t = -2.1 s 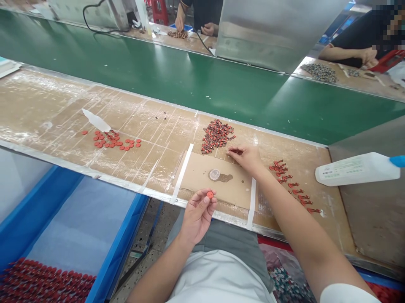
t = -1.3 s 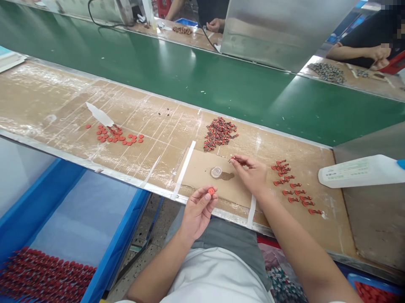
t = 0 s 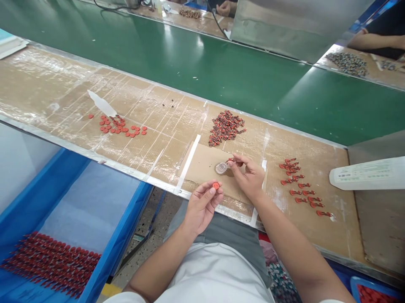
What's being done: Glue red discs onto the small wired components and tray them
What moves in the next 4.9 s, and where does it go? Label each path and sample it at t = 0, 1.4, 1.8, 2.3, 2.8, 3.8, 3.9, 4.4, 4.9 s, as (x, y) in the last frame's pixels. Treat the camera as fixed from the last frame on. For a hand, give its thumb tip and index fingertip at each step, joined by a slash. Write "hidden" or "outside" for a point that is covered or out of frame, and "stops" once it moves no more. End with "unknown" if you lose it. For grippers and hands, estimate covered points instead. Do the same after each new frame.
red disc: (216, 185) (223, 186) (223, 187) (228, 187) (233, 185) (234, 190) (236, 190) stops
small red and black component: (232, 160) (230, 187) (229, 188) (233, 187) (239, 186) (243, 190) (244, 190) stops
left hand: (215, 188)/(214, 182) (222, 188)/(223, 182) (222, 188)/(223, 183) (228, 190)/(229, 183) (233, 189)/(231, 186) (237, 195)/(234, 191) stops
right hand: (230, 163)/(231, 155) (233, 193)/(236, 186) (231, 193)/(233, 186) (234, 193)/(237, 186) (238, 190)/(243, 184) (237, 192)/(242, 184) (237, 192)/(243, 184) stops

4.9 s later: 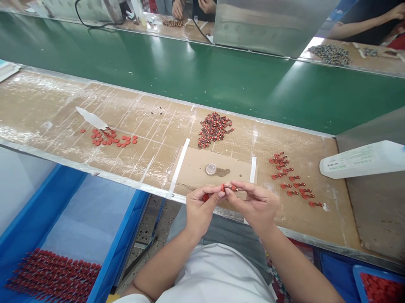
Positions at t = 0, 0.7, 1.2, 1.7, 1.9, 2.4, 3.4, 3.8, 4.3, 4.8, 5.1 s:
red disc: (223, 189) (223, 189) (223, 190) (224, 190) (223, 190) (221, 184) (233, 190) (287, 206) (298, 202) stops
small red and black component: (232, 189) (232, 189) (232, 190) (233, 189) (233, 190) (230, 183) (241, 189) (295, 209) (306, 208) (302, 201) (302, 201)
red disc: (206, 198) (205, 199) hidden hidden hidden (207, 195) (215, 200) (218, 199) (223, 198) (231, 202) (236, 202)
left hand: (224, 193)/(221, 190) (224, 195)/(223, 188) (224, 196)/(222, 189) (224, 196)/(224, 189) (224, 195)/(223, 190) (222, 189)/(222, 183) (232, 196)/(230, 189) (222, 185)/(228, 185) (226, 186)/(232, 186) (230, 188)/(242, 186) (230, 188)/(249, 187)
right hand: (227, 192)/(231, 182) (227, 191)/(230, 186) (226, 191)/(230, 189) (227, 190)/(234, 183) (227, 190)/(234, 183) (228, 187)/(231, 180) (239, 192)/(244, 182) (286, 208)/(298, 203) (301, 202)/(308, 196) (288, 220)/(296, 211) (240, 211)/(242, 201)

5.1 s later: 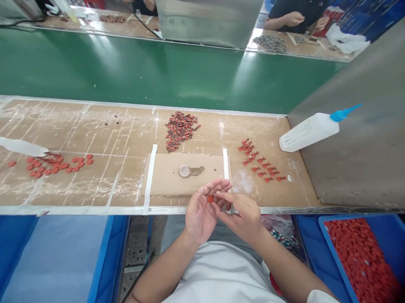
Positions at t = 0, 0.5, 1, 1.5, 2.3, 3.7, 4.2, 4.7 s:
red disc: (210, 199) (196, 195) (182, 192) (170, 197) (169, 193) (171, 191) (174, 194) (174, 194)
small red and black component: hidden hidden (189, 127) (195, 127) (195, 151) (179, 182) (175, 194) (173, 195)
left hand: (203, 186)/(220, 180) (198, 188)/(211, 181) (180, 195)/(180, 187) (168, 198)/(168, 193) (168, 196)/(167, 190) (169, 195)/(171, 187) (173, 198)/(173, 189) (174, 197)/(173, 190)
right hand: (217, 206)/(215, 196) (212, 200)/(204, 193) (204, 154)/(203, 148) (196, 128)/(199, 128) (194, 154)/(195, 149) (189, 184)/(190, 175) (188, 197)/(187, 189) (187, 197)/(183, 191)

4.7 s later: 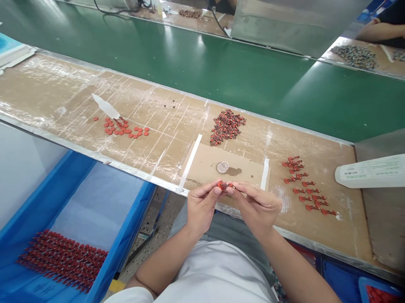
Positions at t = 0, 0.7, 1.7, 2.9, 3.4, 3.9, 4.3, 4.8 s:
red disc: (220, 185) (221, 187) (228, 189) (232, 190) (232, 194) (234, 202) stops
small red and black component: (228, 186) (228, 187) (238, 191) (243, 190) (242, 189) (239, 193) (239, 195) (242, 194)
left hand: (220, 188)/(219, 181) (220, 192)/(220, 183) (230, 196)/(227, 190) (234, 198)/(231, 192) (233, 199)/(230, 194) (231, 204)/(230, 201) (230, 204)/(231, 203) (233, 204)/(234, 203)
right hand: (230, 192)/(234, 186) (228, 193)/(232, 188) (233, 195)/(240, 189) (238, 195)/(246, 187) (238, 194)/(242, 184) (235, 199)/(234, 190) (236, 202)/(235, 194) (236, 198)/(237, 184)

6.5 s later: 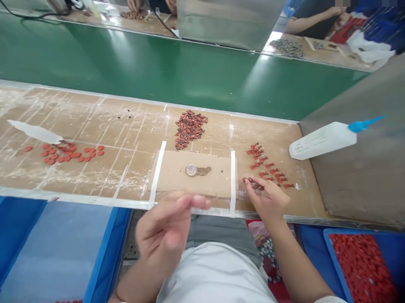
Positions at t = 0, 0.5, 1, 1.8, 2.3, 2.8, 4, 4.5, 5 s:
bunch of components with red discs: (276, 175) (276, 175) (276, 175) (280, 176) (279, 175) (278, 172) (274, 166) (276, 167) (278, 169)
right hand: (248, 183)/(249, 178) (253, 181)/(256, 175) (276, 191)/(305, 173) (266, 182)/(284, 165) (266, 182)/(284, 161) (264, 176)/(279, 156) (269, 164)/(272, 168) (270, 164)/(270, 167) (272, 164)/(273, 169)

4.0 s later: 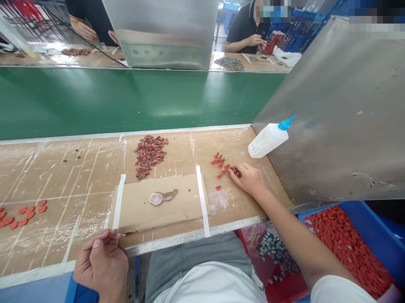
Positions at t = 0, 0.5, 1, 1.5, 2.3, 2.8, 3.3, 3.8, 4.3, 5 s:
bunch of components with red discs: (236, 172) (238, 171) (240, 173) (244, 170) outside outside outside outside outside outside
left hand: (103, 237)/(105, 237) (105, 237)/(106, 236) (104, 239)/(108, 237) (94, 249)/(101, 243) outside outside outside outside outside outside
right hand: (231, 171)/(236, 173) (232, 170)/(235, 172) (234, 170)/(237, 174) (242, 163)/(243, 169) outside outside outside outside outside outside

